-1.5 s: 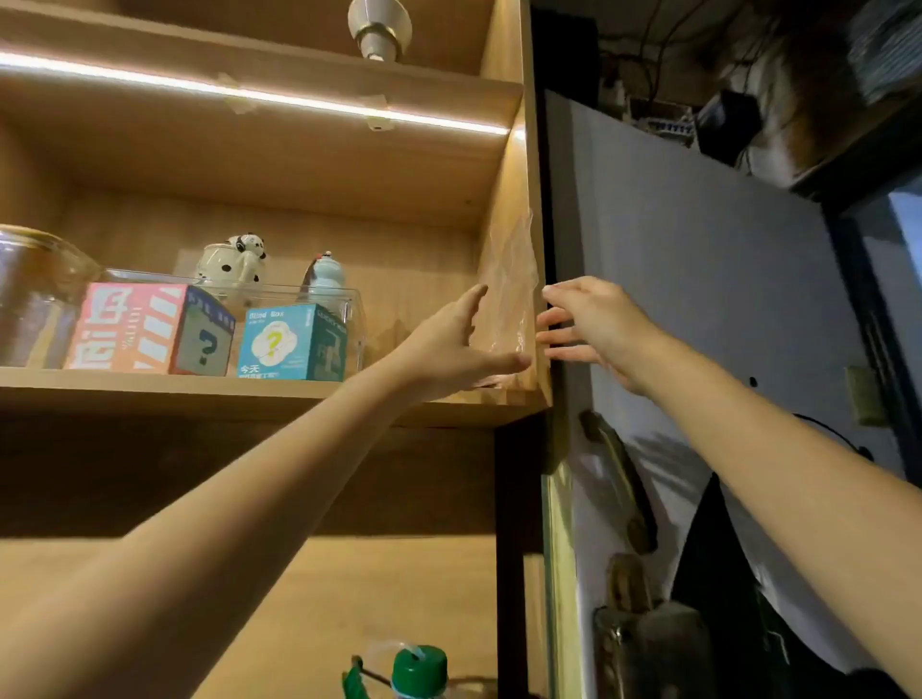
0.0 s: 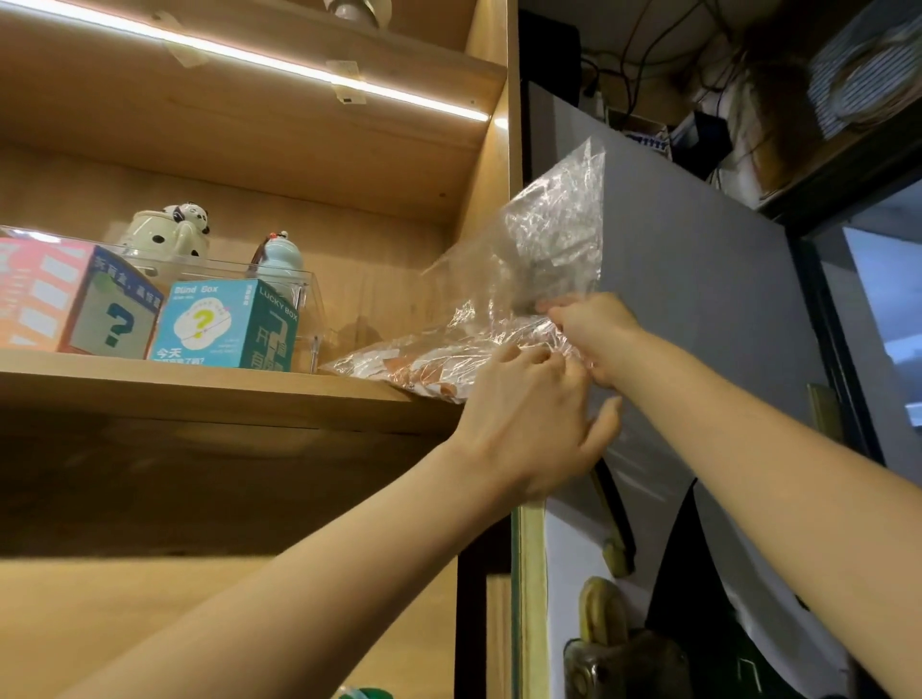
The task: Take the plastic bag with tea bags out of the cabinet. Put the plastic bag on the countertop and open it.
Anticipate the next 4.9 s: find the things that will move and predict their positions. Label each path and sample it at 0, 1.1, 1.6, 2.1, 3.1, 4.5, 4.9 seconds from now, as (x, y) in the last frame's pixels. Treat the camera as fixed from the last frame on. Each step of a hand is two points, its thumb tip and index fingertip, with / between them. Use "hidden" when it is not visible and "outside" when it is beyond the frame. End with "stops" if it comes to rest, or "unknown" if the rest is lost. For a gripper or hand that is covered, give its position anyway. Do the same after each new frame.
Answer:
clear plastic bag for white tea bags: (504, 288) (494, 280) (438, 598) hidden hidden hidden hidden
clear plastic bag of red tea bags: hidden (493, 333) outside hidden hidden hidden hidden
white and brown tea bags: (439, 368) (486, 401) outside hidden hidden hidden hidden
left hand: (603, 392)/(566, 400) (415, 298)/(423, 303) (264, 663)/(298, 619) unknown
right hand: (552, 312)/(537, 304) (580, 269)/(559, 263) (562, 527)/(515, 507) unknown

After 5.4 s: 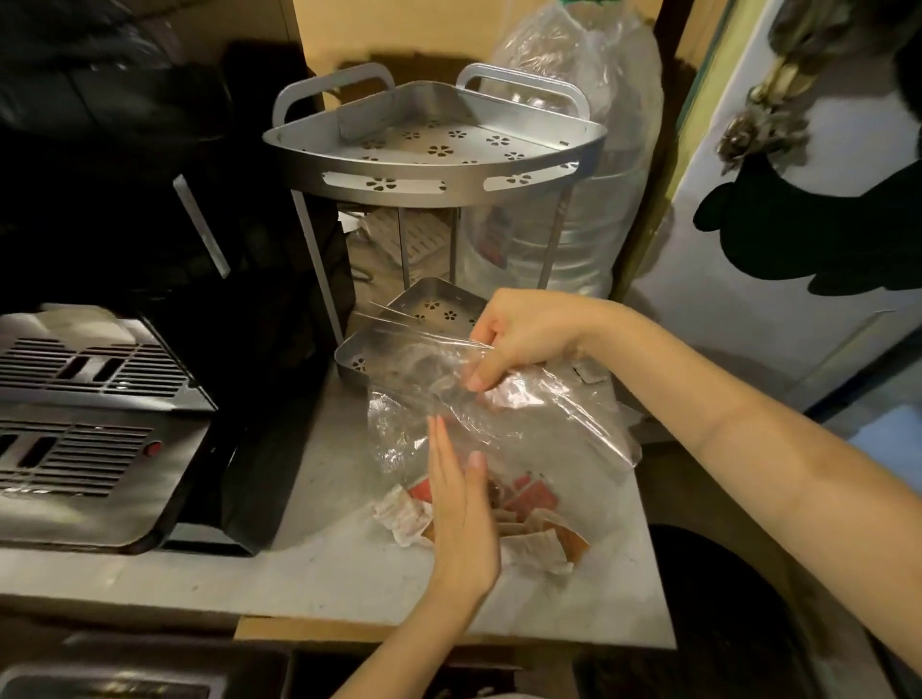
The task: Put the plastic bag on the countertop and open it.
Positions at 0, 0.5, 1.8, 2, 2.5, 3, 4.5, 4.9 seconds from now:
clear plastic bag for white tea bags: (504, 440) (422, 434) (486, 508) (499, 510) (519, 514) (519, 514) (524, 510) (495, 478)
clear plastic bag of red tea bags: (519, 493) (365, 438) (349, 488) stops
white and brown tea bags: (511, 536) hidden (419, 471) stops
left hand: (483, 448)/(440, 406) (313, 411)/(314, 375) (464, 495)/(444, 445) (484, 493)/(460, 447) (515, 446)/(503, 403) (520, 437)/(506, 399) (528, 455)/(518, 445) (564, 507)/(559, 456)
right hand: (466, 392)/(495, 378) (405, 366)/(417, 373) (555, 472)/(562, 458) (572, 469)/(578, 473) (555, 439)/(557, 382) (530, 421)/(537, 401) (603, 405)/(603, 404) (555, 452)/(600, 420)

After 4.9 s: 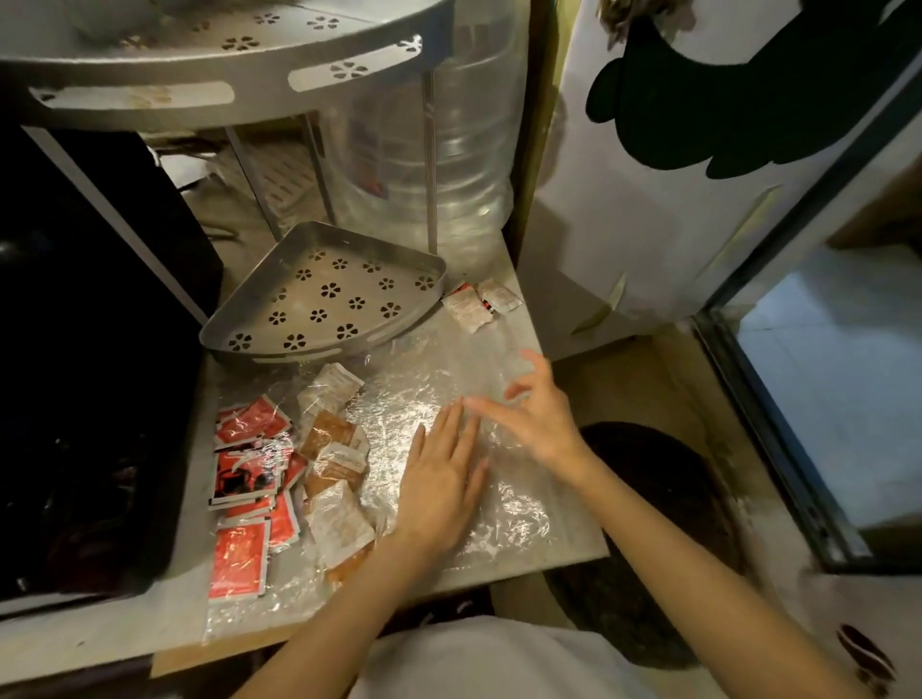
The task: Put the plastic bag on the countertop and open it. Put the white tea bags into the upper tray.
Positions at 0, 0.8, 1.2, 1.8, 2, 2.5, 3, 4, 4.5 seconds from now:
clear plastic bag for white tea bags: (411, 440) (472, 431) (457, 426) (399, 466) (396, 469) (406, 474) (373, 448) (368, 306) outside
white and brown tea bags: (334, 468) (334, 468) (334, 468) (342, 448) (333, 467) (346, 461) (351, 429) (340, 241) hidden
left hand: (487, 451)/(476, 400) (484, 464)/(472, 410) (490, 464)/(476, 411) (364, 450)/(328, 398) (352, 519)/(298, 481) (344, 511)/(319, 483) (307, 444)/(333, 430) (303, 278)/(313, 261) outside
right hand: (470, 398)/(515, 352) (584, 405)/(579, 407) (587, 371)/(600, 332) (347, 398)/(338, 350) (328, 414)/(327, 350) (348, 433)/(355, 387) (402, 388)/(413, 377) (397, 267)/(383, 239) outside

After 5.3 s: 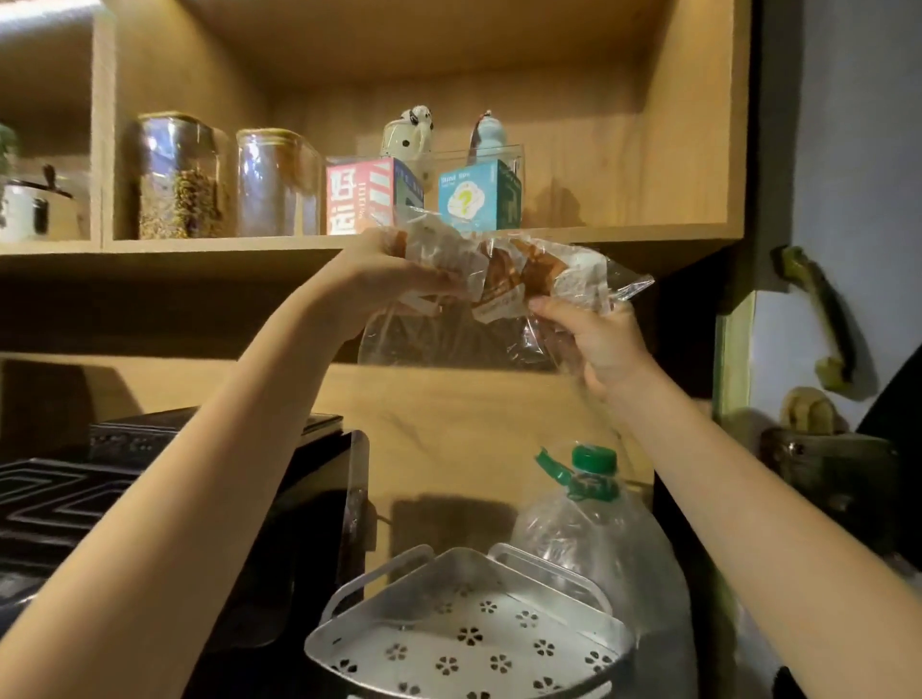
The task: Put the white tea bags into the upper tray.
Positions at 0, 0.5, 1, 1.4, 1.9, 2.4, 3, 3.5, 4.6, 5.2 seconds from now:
clear plastic bag for white tea bags: (497, 310) (475, 495) (478, 578) (478, 566) (475, 553) (474, 579) (477, 554) (501, 469) (501, 390) (517, 381)
white and brown tea bags: (504, 271) (479, 443) (478, 569) (475, 600) (485, 611) (478, 582) (481, 564) (471, 627) (459, 638) (459, 638)
left hand: (463, 287)/(468, 252) (447, 463)/(452, 447) (444, 521)/(455, 511) (431, 470)/(444, 474) (413, 546)/(411, 539) (412, 493)/(415, 492) (413, 517)/(415, 518) (412, 467)/(420, 473) (403, 443)/(407, 437) (403, 420)/(429, 409)
right hand: (526, 309)/(537, 288) (502, 466)/(526, 445) (525, 524)/(531, 509) (539, 493)/(523, 491) (546, 471)/(528, 470) (552, 548)/(533, 546) (559, 501)/(539, 500) (572, 481)/(554, 472) (561, 455)/(539, 447) (617, 448)/(595, 440)

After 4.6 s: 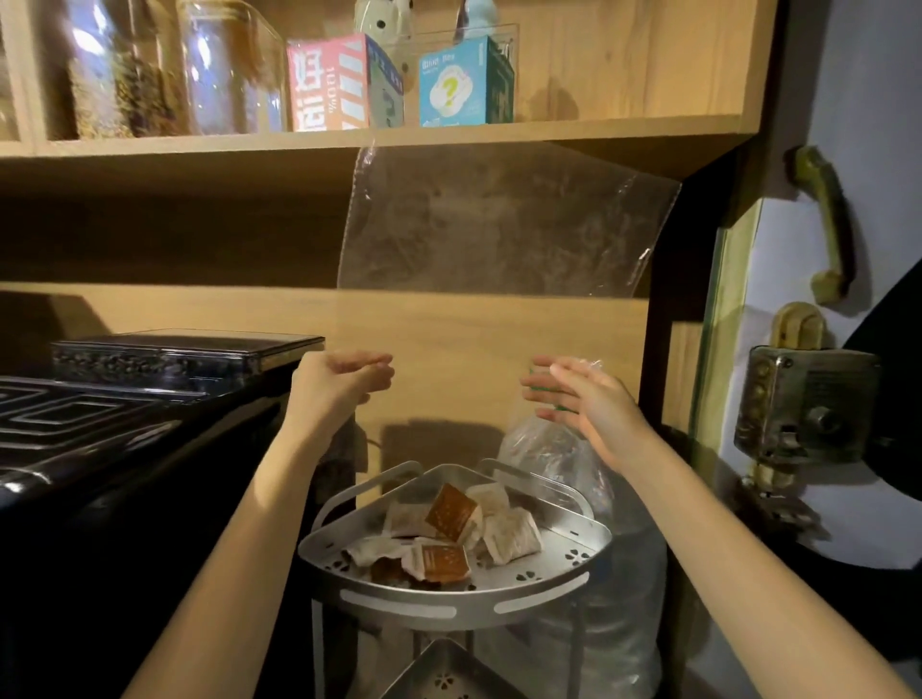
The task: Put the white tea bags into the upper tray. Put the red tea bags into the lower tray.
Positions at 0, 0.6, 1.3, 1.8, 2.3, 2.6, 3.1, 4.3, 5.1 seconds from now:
clear plastic bag for white tea bags: (490, 303) (506, 288) (540, 408) (562, 677) outside outside outside outside outside
left hand: (388, 357)/(392, 352) (385, 328)/(413, 318) (408, 456)/(433, 427) unknown
right hand: (550, 369)/(528, 362) (609, 356)/(586, 349) (695, 482)/(660, 453) (703, 642)/(662, 595) outside outside outside outside outside

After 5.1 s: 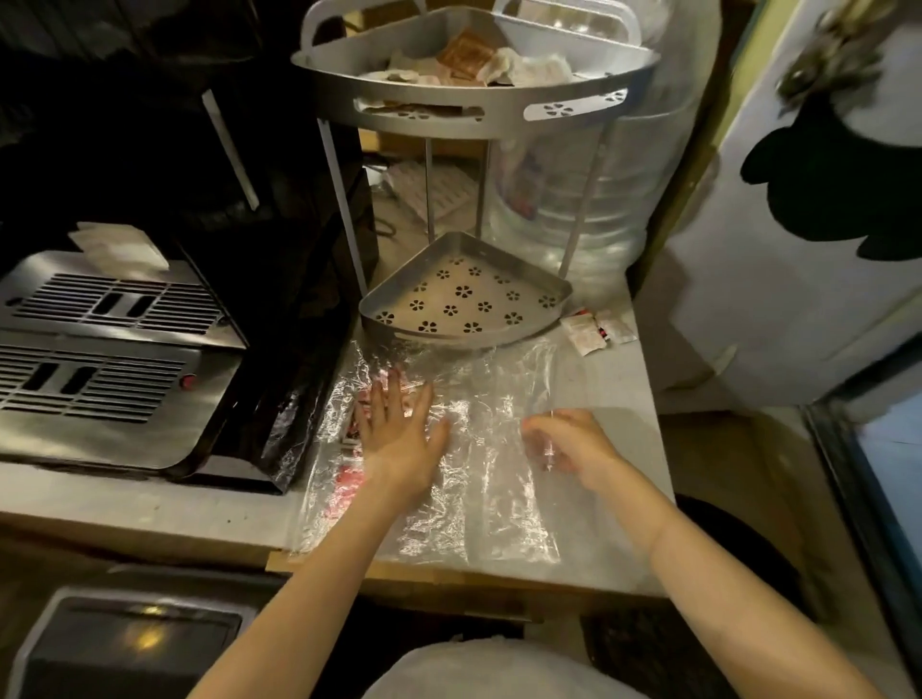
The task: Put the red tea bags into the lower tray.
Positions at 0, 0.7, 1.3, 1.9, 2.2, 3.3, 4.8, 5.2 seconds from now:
clear plastic bag for white tea bags: (439, 454) (354, 455) stops
clear plastic bag of red tea bags: (353, 461) (490, 424) (500, 363) (487, 445) (495, 448) (518, 436) stops
left hand: (449, 413)/(425, 374) (430, 415)/(410, 382) (440, 355)/(479, 363) (446, 395)/(431, 398) (442, 401)/(416, 375) (547, 387)/(532, 347) (597, 451)/(588, 408) (601, 468)/(586, 417)
right hand: (523, 427)/(528, 430) (542, 350)/(535, 330) (539, 277)/(530, 258) (590, 413)/(584, 415) (584, 429)/(620, 388) (567, 367)/(558, 348) (648, 359)/(642, 358) (609, 449)/(610, 453)

